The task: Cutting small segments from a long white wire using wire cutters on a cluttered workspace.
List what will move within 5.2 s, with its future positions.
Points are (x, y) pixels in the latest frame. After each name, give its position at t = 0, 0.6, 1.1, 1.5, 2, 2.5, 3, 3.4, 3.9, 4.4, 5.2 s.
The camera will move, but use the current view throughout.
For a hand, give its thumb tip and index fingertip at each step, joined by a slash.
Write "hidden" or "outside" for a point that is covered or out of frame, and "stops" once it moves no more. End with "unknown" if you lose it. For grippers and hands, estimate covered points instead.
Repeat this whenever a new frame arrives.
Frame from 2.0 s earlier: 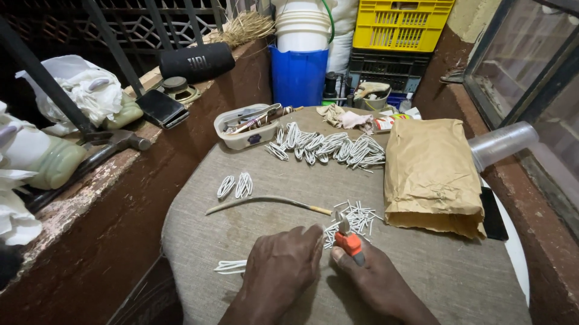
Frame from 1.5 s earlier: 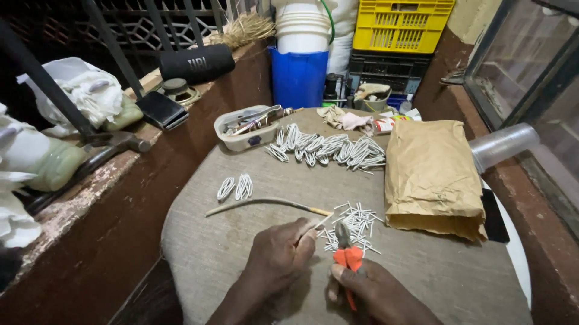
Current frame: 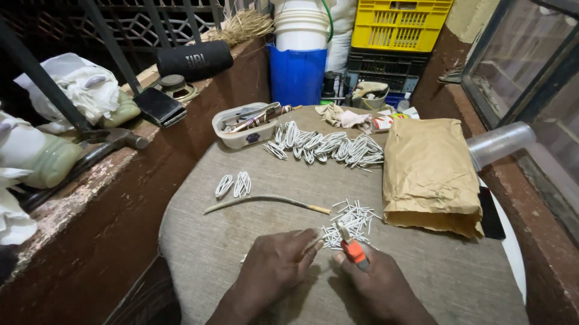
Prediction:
orange-handled wire cutters: (353, 249) (350, 245) (365, 239) (347, 251) (340, 245) (338, 244) (343, 245) (351, 240) (360, 249) (350, 248) (354, 244)
long coiled white wire: (312, 243) (305, 225) (311, 225) (312, 223) (319, 223) (316, 226) (314, 231) (306, 238) (312, 234) (321, 231) (308, 228)
left hand: (318, 246)/(317, 242) (306, 239)/(323, 233) (313, 227)/(316, 235) (312, 232)/(311, 229) (319, 230)/(315, 229) (320, 231)/(321, 227) (318, 242)/(314, 226) (315, 246)/(306, 244) (322, 241)/(311, 240) (326, 240)/(313, 239) (321, 226)/(322, 222)
right hand: (335, 256)/(349, 273) (349, 281)/(342, 265) (357, 252)/(352, 268) (339, 266)/(325, 260) (335, 262)/(324, 251) (334, 259)/(322, 242) (330, 261)/(319, 243) (335, 253)/(334, 247) (347, 258)/(336, 275) (338, 267)/(324, 254) (335, 256)/(327, 247)

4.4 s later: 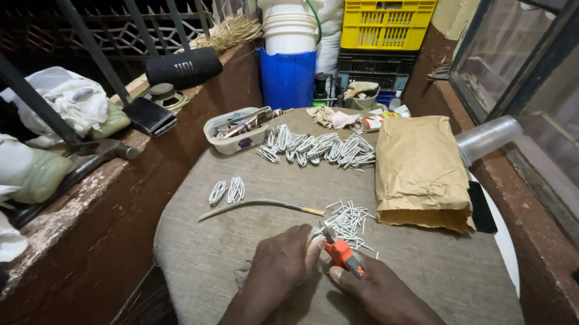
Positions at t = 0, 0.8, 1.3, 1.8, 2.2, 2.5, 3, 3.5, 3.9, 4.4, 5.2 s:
orange-handled wire cutters: (339, 252) (343, 247) (346, 269) (354, 279) stops
long coiled white wire: (316, 235) (302, 233) (283, 231) (306, 255) (317, 258) (315, 254) (352, 277) (349, 267) (336, 264) (345, 273) (338, 273)
left hand: (321, 243)/(308, 242) (315, 230)/(316, 225) (287, 218)/(300, 225) (308, 238)/(321, 246) (332, 271)/(332, 266) (318, 262)/(310, 229) (354, 288)/(363, 258) (355, 286)/(339, 270) (307, 251)/(319, 263) (324, 288)/(317, 269) (324, 290)/(323, 283)
right hand: (333, 270)/(320, 258) (330, 259)/(322, 250) (342, 288)/(358, 268) (333, 270)/(328, 264) (364, 256)/(359, 256) (364, 264)/(360, 262) (398, 235)/(380, 238) (388, 221)/(373, 228) (376, 228)/(362, 238) (399, 212)/(387, 224) (408, 223)/(380, 231)

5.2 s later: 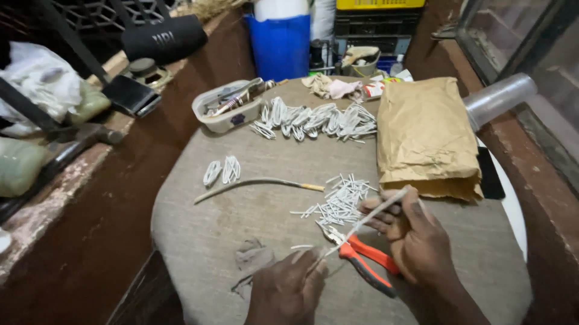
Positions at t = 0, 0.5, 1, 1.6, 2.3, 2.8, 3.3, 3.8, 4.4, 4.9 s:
long coiled white wire: (339, 245) (341, 253) (321, 258) (295, 289) (316, 280) (315, 283) (324, 267) (326, 250) (326, 241) (335, 251)
left hand: (325, 263)/(324, 256) (327, 272)/(323, 277) (311, 248)/(314, 281) (284, 235)/(291, 260) (293, 229)/(290, 263) (292, 245)/(296, 247) (316, 293)/(282, 285) (304, 267)/(284, 263) (302, 258)/(287, 252) (313, 280)/(309, 268)
right hand: (412, 191)/(382, 200) (395, 188)/(372, 203) (375, 184)/(358, 188) (386, 185)/(369, 185) (378, 195)/(358, 188) (427, 180)/(412, 172) (418, 171)/(402, 168) (432, 177)/(419, 174) (430, 184)/(420, 178) (406, 161)/(395, 158)

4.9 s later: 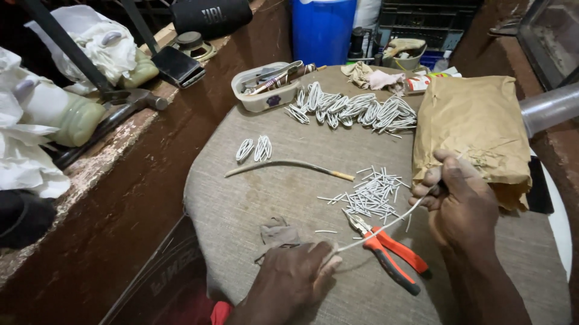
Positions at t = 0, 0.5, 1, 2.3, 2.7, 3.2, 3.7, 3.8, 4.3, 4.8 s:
orange-handled wire cutters: (380, 243) (380, 243) (380, 243) (377, 225) (373, 223) (380, 219) (377, 218) (379, 219) (381, 215) (365, 223)
long coiled white wire: (360, 241) (348, 224) (264, 241) (250, 248) (248, 251) (243, 234) (241, 236) (242, 241) (238, 242) (250, 239)
left hand: (336, 265)/(332, 253) (321, 249)/(316, 233) (351, 225)/(350, 206) (345, 205)/(340, 198) (346, 212)/(343, 199) (328, 214)/(326, 206) (333, 210)/(330, 202) (334, 209)/(330, 201) (335, 205)/(330, 191) (344, 209)/(334, 210)
right hand: (447, 159)/(434, 156) (443, 166)/(431, 162) (384, 196)/(377, 193) (378, 242)/(360, 227) (372, 240)/(359, 224) (367, 240)/(362, 226) (364, 233)/(369, 250) (366, 233)/(372, 247) (368, 232)/(363, 227) (356, 242)/(347, 218)

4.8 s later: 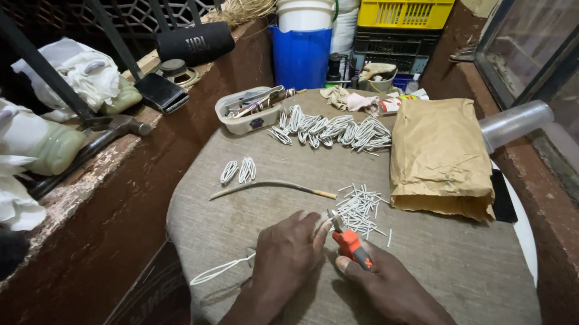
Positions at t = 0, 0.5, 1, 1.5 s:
orange-handled wire cutters: (347, 241) (361, 232) (359, 234) (356, 237)
left hand: (327, 228)/(318, 229) (318, 230)/(315, 223) (321, 227)/(323, 223) (325, 226)/(324, 216)
right hand: (340, 260)/(331, 236) (348, 247)/(343, 237) (347, 247)/(346, 264) (348, 254)/(337, 237)

